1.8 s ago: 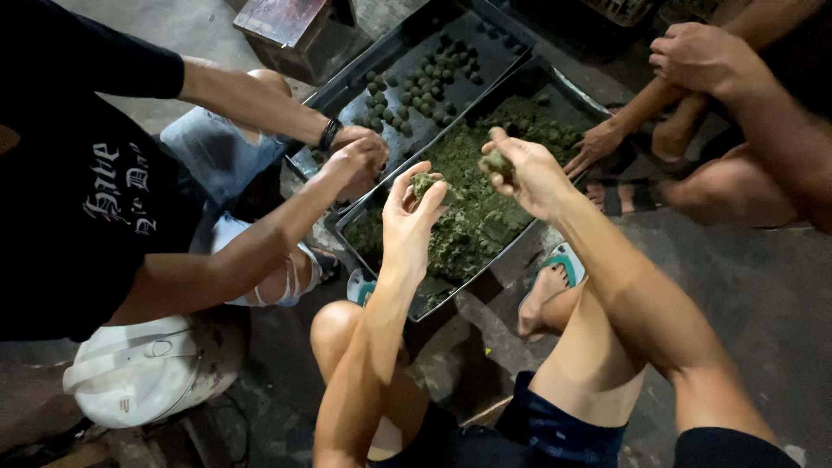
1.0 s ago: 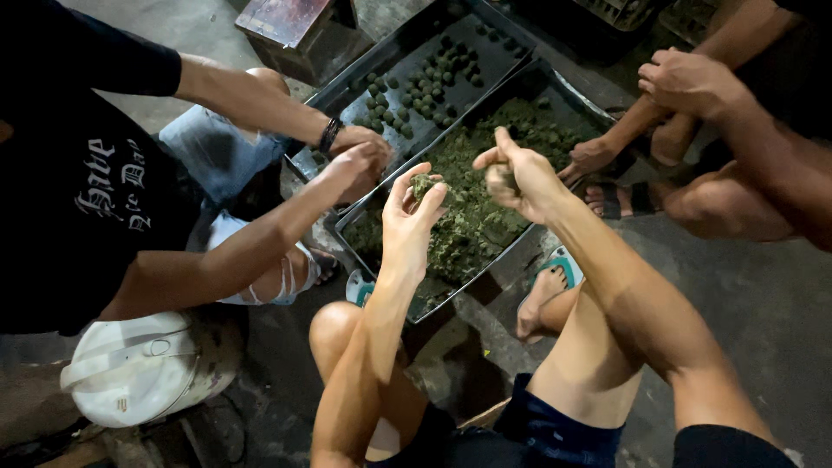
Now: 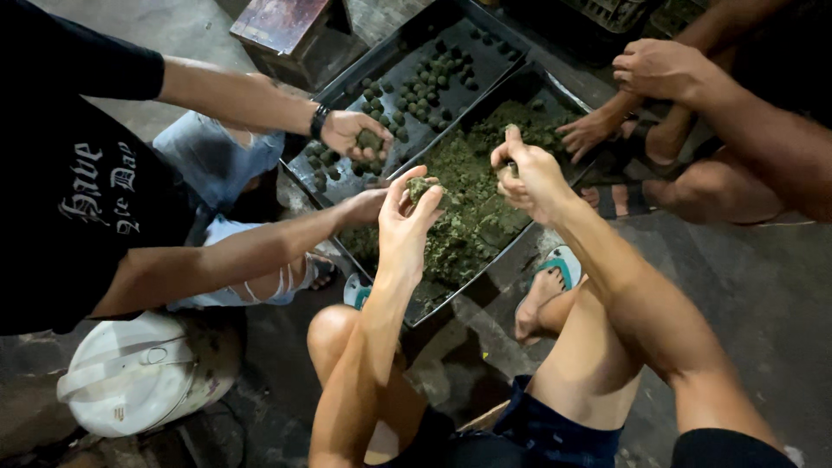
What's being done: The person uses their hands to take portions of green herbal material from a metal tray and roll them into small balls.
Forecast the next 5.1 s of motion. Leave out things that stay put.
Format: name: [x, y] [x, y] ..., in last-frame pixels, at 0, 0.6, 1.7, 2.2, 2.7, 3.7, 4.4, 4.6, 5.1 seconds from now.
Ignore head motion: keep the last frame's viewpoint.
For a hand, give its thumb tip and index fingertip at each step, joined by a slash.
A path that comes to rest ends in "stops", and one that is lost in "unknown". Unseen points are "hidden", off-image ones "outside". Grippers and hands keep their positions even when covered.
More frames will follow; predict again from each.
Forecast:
small green herbal ball: [512, 169] [513, 161] [507, 179] [507, 180] [494, 194] hidden hidden hidden hidden
crumbly green herbal lump: [417, 190] [411, 191] [415, 192] [419, 192] [472, 221] [470, 214] [443, 182] stops
left hand: [435, 192]/[423, 169] [427, 194]/[415, 170] [429, 194]/[417, 172] [433, 195]/[422, 172] [483, 237]/[484, 205] [481, 227]/[468, 199] [442, 196]/[425, 175] [444, 198]/[429, 176] [445, 197]/[435, 175]
right hand: [515, 129]/[496, 165] [513, 123]/[494, 131] [507, 135]/[488, 168] [503, 139]/[490, 171] [486, 164]/[481, 192] [465, 179]/[459, 174] [455, 188]/[440, 165] [454, 191]/[442, 166] [456, 192]/[447, 173]

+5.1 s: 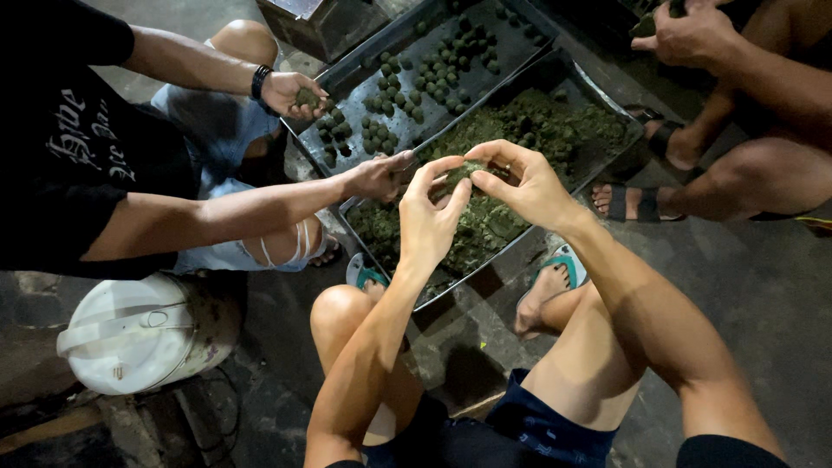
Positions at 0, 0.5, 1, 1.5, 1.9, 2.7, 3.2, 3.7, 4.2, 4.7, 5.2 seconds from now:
small green herbal ball: hidden hidden hidden [513, 173] hidden hidden [538, 165] [500, 193] [505, 181] [496, 196] [487, 192]
crumbly green herbal lump: [464, 173] [465, 172] [440, 202] hidden hidden hidden hidden hidden hidden hidden hidden
left hand: [468, 183]/[459, 159] [465, 181]/[460, 159] [422, 160]/[446, 171] [393, 151]/[412, 197] [400, 159]/[415, 199] [402, 162]/[416, 195] [412, 163]/[422, 195] stops
right hand: [478, 179]/[470, 158] [484, 170]/[474, 154] [534, 120]/[535, 167] [505, 140]/[495, 160] [532, 129]/[547, 177] [507, 145]/[499, 190] [543, 130]/[521, 162] [511, 145]/[487, 171] [511, 144]/[492, 164] [497, 157]/[485, 179] [499, 153]/[489, 180]

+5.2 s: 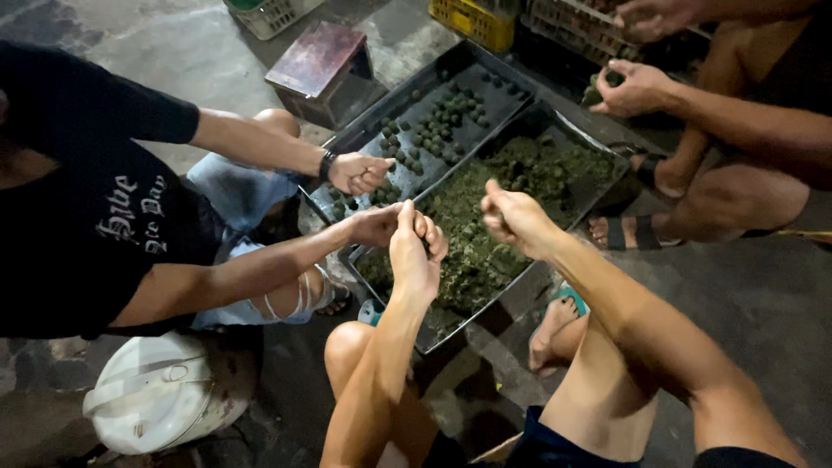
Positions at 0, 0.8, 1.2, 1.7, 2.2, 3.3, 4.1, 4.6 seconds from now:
small green herbal ball: [482, 222] [470, 217] hidden hidden hidden [485, 216] [466, 232] [466, 210]
left hand: [405, 203]/[417, 231] [412, 201]/[422, 231] [412, 200]/[423, 229] [409, 200]/[419, 230] [411, 200]/[422, 230] [405, 204]/[417, 233] [412, 205]/[437, 205] [413, 209]/[438, 212]
right hand: [490, 185]/[484, 211] [465, 193]/[461, 209] [482, 180]/[476, 204] [483, 180]/[481, 205] [478, 187]/[477, 214] [473, 190]/[468, 202] [458, 199]/[453, 225] [469, 181]/[461, 203]

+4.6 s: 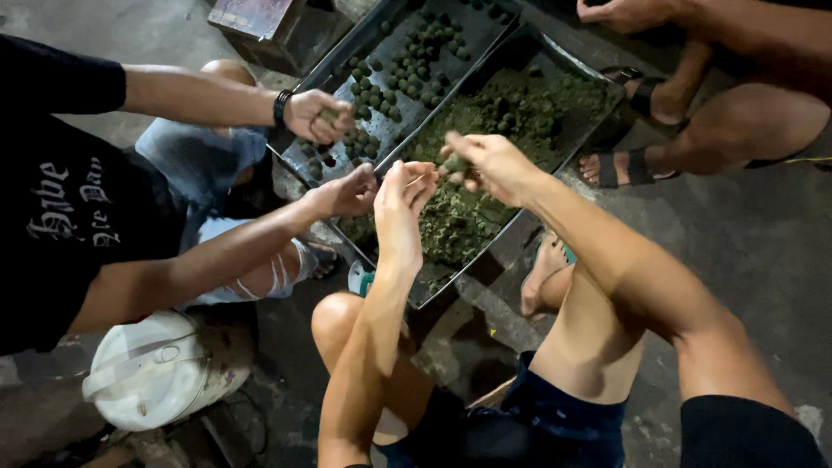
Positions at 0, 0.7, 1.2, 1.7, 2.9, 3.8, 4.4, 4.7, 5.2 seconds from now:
small green herbal ball: [455, 165] [460, 166] [458, 173] [466, 170] hidden [474, 222] hidden hidden hidden
left hand: [396, 168]/[423, 170] [391, 168]/[415, 170] [398, 166]/[424, 169] [400, 167]/[425, 170] [466, 252]/[445, 234] [463, 249]/[442, 233] [433, 242]/[414, 223] [419, 248]/[406, 229] [406, 253]/[394, 232]
right hand: [457, 132]/[449, 157] [450, 132]/[443, 170] [448, 138]/[448, 169] [464, 134]/[460, 163] [463, 152]/[465, 156] [465, 235]/[464, 222] [528, 226]/[530, 214] [474, 231]/[476, 223] [426, 297]/[428, 288]

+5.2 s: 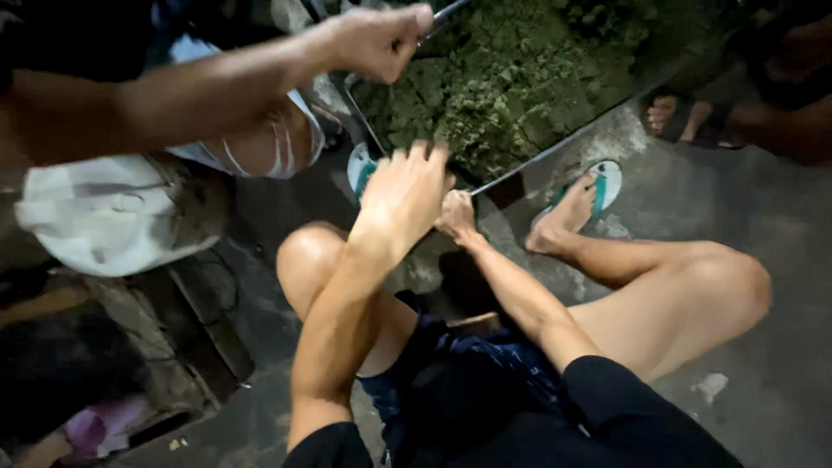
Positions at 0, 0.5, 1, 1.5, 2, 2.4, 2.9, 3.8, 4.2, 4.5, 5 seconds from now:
large flat green herbal chunk: hidden hidden hidden hidden outside [602, 11] [531, 47] [531, 68] [569, 50] [583, 60] [588, 78]
left hand: [445, 183]/[436, 149] [489, 166]/[478, 137] [498, 166]/[478, 131] [488, 156]/[480, 123] [527, 162]/[509, 128] [550, 32]/outside [520, 40]/[524, 18] [522, 74]/[512, 39] [542, 80]/[536, 28] [560, 101]/[550, 41] [559, 106]/[564, 57]
right hand: [431, 210]/[436, 200] [419, 95]/[436, 45] [396, 63]/[399, 38] [430, 70]/[425, 53] outside outside [610, 47]/outside [600, 79]/[576, 65] [585, 94]/[604, 11] [582, 86]/[592, 20] [586, 103]/[590, 43]

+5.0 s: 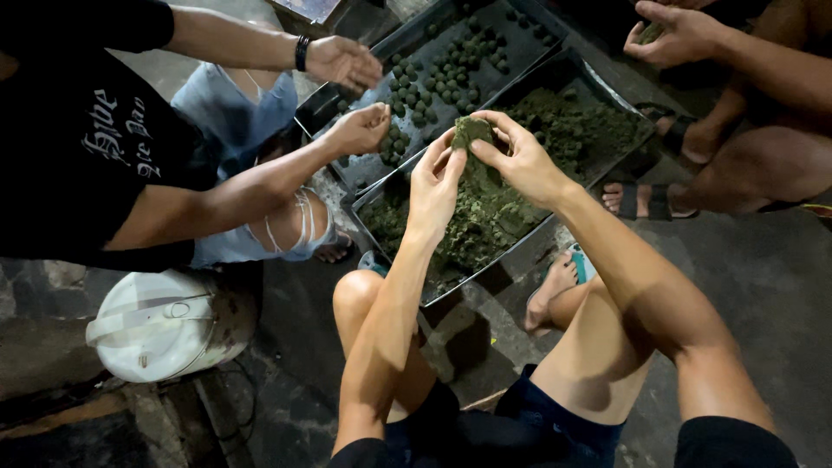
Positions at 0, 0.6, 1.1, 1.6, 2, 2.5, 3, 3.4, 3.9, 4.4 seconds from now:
large flat green herbal chunk: [473, 135] [465, 143] [465, 142] [481, 121] [483, 124] [496, 121] [458, 139] [438, 139] [437, 136] [422, 139]
left hand: [461, 152]/[459, 129] [469, 149]/[460, 127] [469, 150]/[456, 134] [470, 153]/[460, 129] [474, 155]/[465, 137] [456, 150]/[449, 136] [414, 130]/[436, 126] [393, 134]/[403, 123] [439, 135]/[423, 120] [439, 137]/[409, 112]
right hand: [474, 146]/[468, 118] [468, 159]/[464, 126] [466, 157]/[460, 128] [483, 118]/[483, 98] [483, 114]/[479, 93] [506, 103]/[490, 109] [461, 156]/[466, 95] [446, 163]/[449, 115] [456, 148]/[446, 113] [455, 141]/[447, 114]

